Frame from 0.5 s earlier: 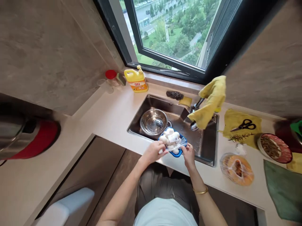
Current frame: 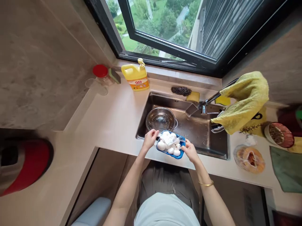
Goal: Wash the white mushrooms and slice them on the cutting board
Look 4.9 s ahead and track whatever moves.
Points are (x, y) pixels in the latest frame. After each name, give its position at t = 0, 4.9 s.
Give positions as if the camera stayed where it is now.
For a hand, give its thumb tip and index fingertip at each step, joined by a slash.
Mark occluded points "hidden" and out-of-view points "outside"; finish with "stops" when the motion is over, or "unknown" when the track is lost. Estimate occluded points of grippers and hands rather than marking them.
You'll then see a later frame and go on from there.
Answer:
blue plastic mushroom tray: (171, 145) (165, 120)
left hand: (158, 130)/(155, 136) (162, 125)/(168, 123)
right hand: (181, 147)/(180, 149) (159, 121)/(165, 114)

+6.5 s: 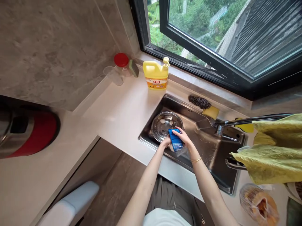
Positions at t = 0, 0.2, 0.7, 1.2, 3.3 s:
blue plastic mushroom tray: (176, 139) (177, 139) (182, 139) (183, 142) (190, 187)
clear plastic wrap: (181, 151) (182, 149) (177, 147) (179, 150) (182, 189)
left hand: (177, 134)/(178, 132) (178, 134)/(178, 131) (173, 132)/(172, 129) (172, 133)/(169, 129) (190, 187)/(197, 180)
right hand: (174, 132)/(175, 126) (176, 132)/(177, 125) (188, 133)/(185, 127) (191, 135)/(184, 134) (204, 176)/(193, 163)

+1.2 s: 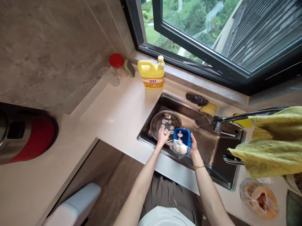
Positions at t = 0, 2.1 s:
blue plastic mushroom tray: (182, 141) (189, 184)
clear plastic wrap: (178, 148) (181, 187)
left hand: (170, 132)/(167, 128) (189, 184)/(196, 177)
right hand: (190, 133)/(183, 132) (203, 173)/(192, 161)

